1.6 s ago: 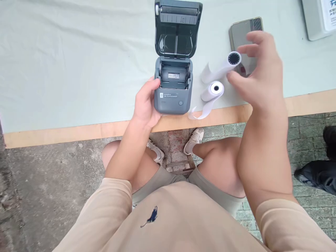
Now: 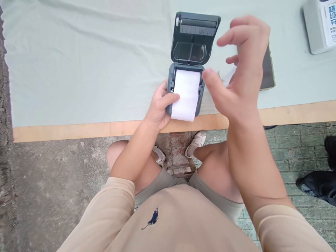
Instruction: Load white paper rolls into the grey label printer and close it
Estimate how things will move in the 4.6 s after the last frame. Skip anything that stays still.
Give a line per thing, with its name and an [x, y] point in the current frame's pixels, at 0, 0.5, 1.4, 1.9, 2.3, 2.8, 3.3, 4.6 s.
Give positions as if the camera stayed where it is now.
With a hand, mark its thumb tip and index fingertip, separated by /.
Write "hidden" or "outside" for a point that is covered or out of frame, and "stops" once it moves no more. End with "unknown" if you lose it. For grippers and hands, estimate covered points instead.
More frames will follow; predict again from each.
grey label printer: [187, 78] [185, 90] [188, 81] [189, 80] [190, 78] [186, 80] [187, 79] [186, 82]
white paper roll with wide black core: [236, 72] [236, 72] [236, 72] [236, 72] [236, 72] [236, 72] [227, 75] [185, 88]
white paper roll with narrow core: [187, 87] [182, 109] [188, 89] [191, 91] [194, 88] [218, 100] stops
left hand: [179, 90]/[181, 82] [174, 84]/[180, 82] [167, 79]/[177, 82] [179, 88]/[184, 78] [178, 87]/[183, 80] [174, 82]/[179, 84] [175, 83]/[184, 80] [158, 76]/[183, 81]
right hand: [201, 76]/[209, 55] [185, 92]/[195, 62] [219, 47]/[214, 71] [195, 92]/[191, 86] [202, 92]/[198, 87] [221, 111]/[219, 98] [227, 84]/[228, 64] [213, 52]/[211, 12]

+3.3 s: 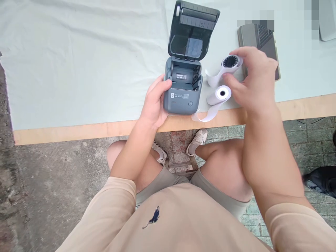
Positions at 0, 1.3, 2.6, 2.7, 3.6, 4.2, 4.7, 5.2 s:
grey label printer: [183, 74] [181, 78] [175, 81] [173, 78] [180, 72] stops
white paper roll with wide black core: [227, 68] [180, 84] [174, 97] [174, 87] [236, 34] [222, 65] [222, 65] hidden
white paper roll with narrow core: [219, 95] [219, 95] [219, 95] [219, 95] [219, 95] [219, 95] [220, 95] [233, 59]
left hand: [171, 79]/[179, 76] [151, 72]/[178, 77] [158, 80]/[167, 83] [156, 77]/[166, 82] [167, 78]/[175, 78] [168, 77]/[175, 77] unknown
right hand: [227, 78]/[228, 56] [208, 41]/outside [185, 91]/[176, 49] [185, 60]/[194, 41] [235, 57]/[227, 32] [229, 99]/[226, 78] [215, 110]/[215, 80] [235, 79]/[228, 42]

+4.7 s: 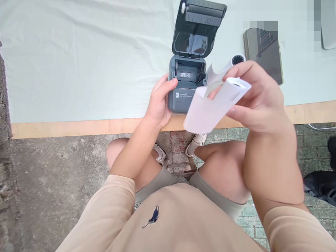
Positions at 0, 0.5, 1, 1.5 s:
white paper roll with narrow core: [227, 97] [244, 63] [197, 75] [199, 80]
right hand: [222, 111]/[224, 82] [248, 82]/[242, 46] [198, 84]/[189, 73] [201, 84]/[194, 70]

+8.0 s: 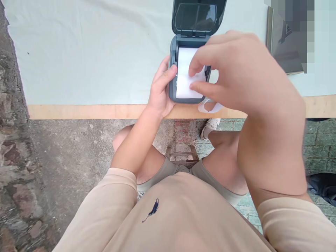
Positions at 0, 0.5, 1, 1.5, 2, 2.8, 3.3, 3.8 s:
grey label printer: [190, 56] [189, 55] [188, 66] [189, 69] [187, 68] [195, 58] [189, 59] [191, 58]
white paper roll with wide black core: [189, 67] [188, 63] [183, 85] [182, 90] [183, 86] [193, 72] [221, 60] [259, 44]
left hand: [177, 62]/[184, 53] [159, 52]/[184, 49] [154, 51]/[183, 56] [174, 64]/[184, 63] [165, 57]/[178, 62] [180, 64]/[189, 58] [172, 58]/[187, 61] [173, 57]/[189, 57]

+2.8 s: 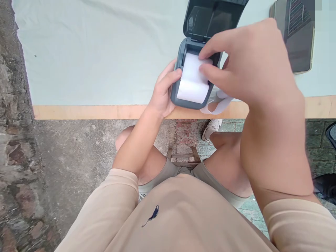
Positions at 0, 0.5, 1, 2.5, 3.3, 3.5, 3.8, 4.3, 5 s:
grey label printer: [197, 59] [191, 60] [193, 59] [193, 56] [189, 68] [189, 69] [189, 68] [191, 67] [201, 63]
white paper roll with wide black core: [195, 73] [224, 60] [261, 44] stops
white paper roll with narrow core: [223, 97] [223, 97] [223, 97] [194, 67] [185, 92] [186, 94] [185, 90] [188, 88] [202, 77]
left hand: [182, 65]/[190, 59] [174, 59]/[188, 62] [175, 58]/[191, 58] [177, 61]/[185, 61] [169, 55]/[187, 61] [176, 61]/[187, 63] [168, 58]/[186, 64] [170, 60]/[183, 66] [188, 72]/[198, 68]

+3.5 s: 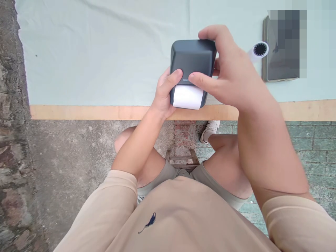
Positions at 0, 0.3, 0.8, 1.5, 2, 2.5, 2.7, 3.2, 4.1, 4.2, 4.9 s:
grey label printer: [192, 73] [191, 72] [193, 71] [203, 67] [193, 64] [196, 63] [196, 63] [195, 64] [196, 63] [195, 62] [198, 63]
white paper roll with wide black core: [255, 53] [255, 53] [255, 53] [255, 53] [255, 53] [255, 53] [230, 65] hidden [205, 64] [207, 58] [197, 74]
white paper roll with narrow core: [188, 96] [187, 92] [190, 90] [203, 80] [233, 90] [228, 95] stops
left hand: [180, 65]/[189, 67] [172, 62]/[188, 67] [172, 64]/[185, 69] [190, 75]/[200, 72] [177, 65]/[190, 70] [182, 64]/[197, 64] [183, 65]/[195, 64] [181, 66]/[189, 68] [183, 69]/[190, 66] [183, 70]/[191, 66] [185, 71]/[189, 66]
right hand: [196, 77]/[197, 40] [196, 71]/[198, 41] [206, 70]/[216, 39] [210, 82]/[204, 74] [233, 100]/[230, 87] [265, 74]/[270, 41] [238, 72]/[237, 58] [268, 44]/[259, 14] [211, 71]/[207, 57] [211, 70]/[209, 54] [209, 75]/[201, 63]

